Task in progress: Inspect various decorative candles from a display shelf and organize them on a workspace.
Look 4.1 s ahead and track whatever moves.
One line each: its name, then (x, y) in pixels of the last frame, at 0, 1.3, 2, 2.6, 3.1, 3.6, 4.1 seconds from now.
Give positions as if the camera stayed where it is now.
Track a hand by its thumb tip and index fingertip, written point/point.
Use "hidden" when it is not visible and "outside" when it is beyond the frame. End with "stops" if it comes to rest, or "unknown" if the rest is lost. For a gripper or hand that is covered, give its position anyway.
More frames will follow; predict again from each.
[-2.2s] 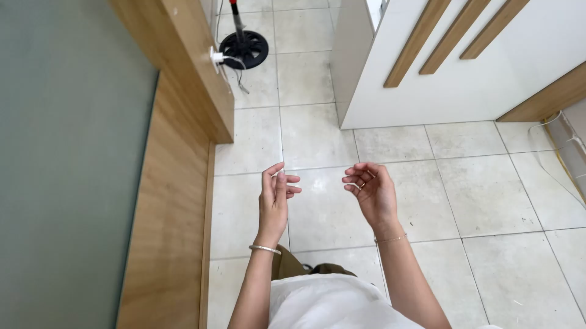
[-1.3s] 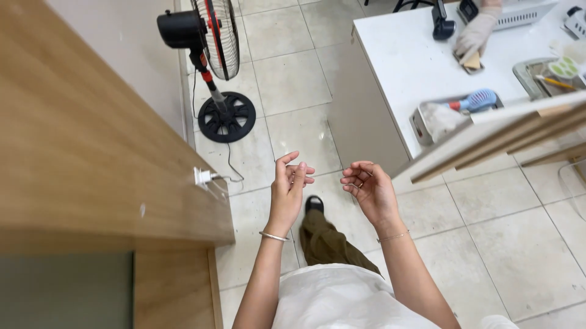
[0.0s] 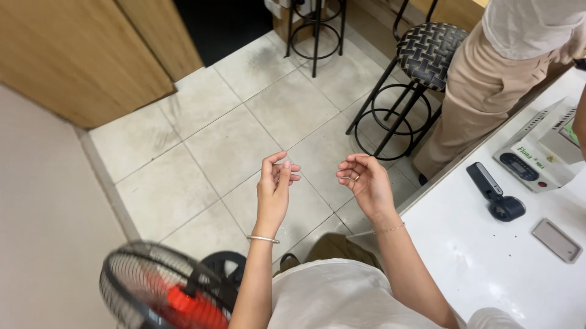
left hand: (288, 164)/(287, 156) outside outside outside outside outside outside
right hand: (361, 156)/(350, 160) outside outside outside outside outside outside

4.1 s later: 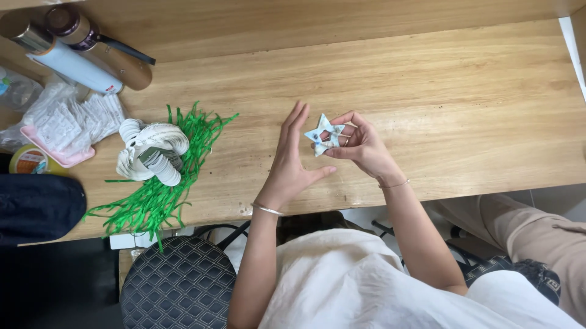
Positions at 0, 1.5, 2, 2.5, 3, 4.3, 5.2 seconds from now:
light blue star-shaped candle: (325, 135) (271, 170) outside outside outside outside outside
left hand: (337, 170)/(307, 104) (248, 177)/(268, 181) outside outside outside outside outside
right hand: (333, 149)/(334, 123) (295, 158)/(279, 153) (218, 310)/(199, 315) outside outside outside outside

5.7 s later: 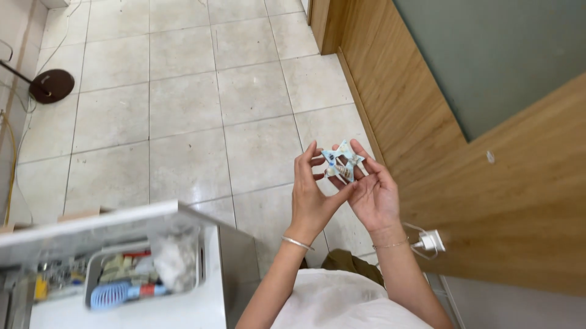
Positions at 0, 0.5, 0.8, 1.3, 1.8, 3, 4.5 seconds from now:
light blue star-shaped candle: (342, 162) (321, 13) outside outside outside outside outside
left hand: (355, 186)/(314, 141) (330, 35)/(306, 6) outside outside outside outside outside
right hand: (372, 160)/(353, 140) (342, 20)/(326, 14) outside outside outside outside outside

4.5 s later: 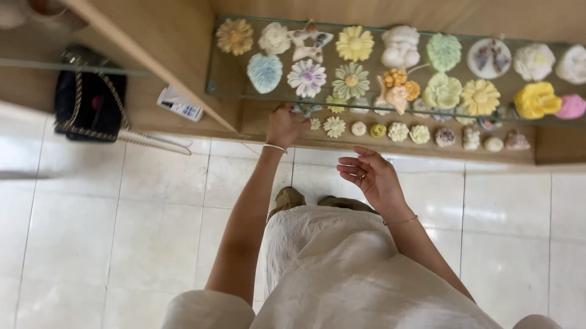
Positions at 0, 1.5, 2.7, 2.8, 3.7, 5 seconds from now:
light blue star-shaped candle: (305, 108) (318, 107) stops
yellow flower bouquet candle: hidden outside outside outside (169, 105) outside
left hand: (310, 121)/(298, 106) (196, 130)/(211, 114) outside outside (252, 183)/(30, 75) outside
right hand: (364, 157)/(356, 150) (334, 148)/(314, 152) (309, 43)/(303, 26) (306, 43)/(300, 30) (353, 106)/(243, 73) outside

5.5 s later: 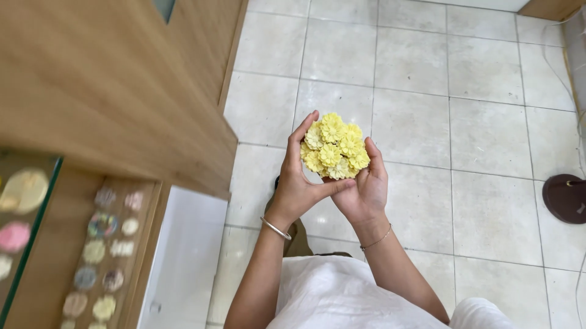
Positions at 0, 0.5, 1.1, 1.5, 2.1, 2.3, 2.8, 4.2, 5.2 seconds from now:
yellow flower bouquet candle: (334, 147) outside outside outside outside outside outside outside outside
left hand: (353, 183)/(312, 115) outside outside outside outside outside outside outside outside
right hand: (371, 141)/(342, 125) outside outside outside outside outside outside outside outside

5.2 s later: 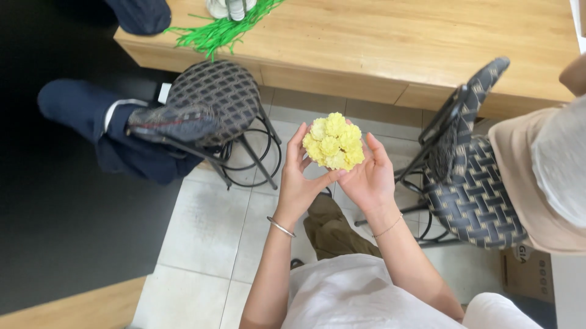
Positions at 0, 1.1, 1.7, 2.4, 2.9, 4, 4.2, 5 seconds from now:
yellow flower bouquet candle: (333, 143) outside outside (301, 1) hidden hidden outside outside
left hand: (343, 172)/(303, 124) outside outside outside outside outside outside (266, 16)/(256, 8)
right hand: (370, 135)/(345, 121) outside outside outside/(333, 7) (340, 8)/(332, 15) (339, 9)/(332, 13) (341, 7)/(334, 11) outside

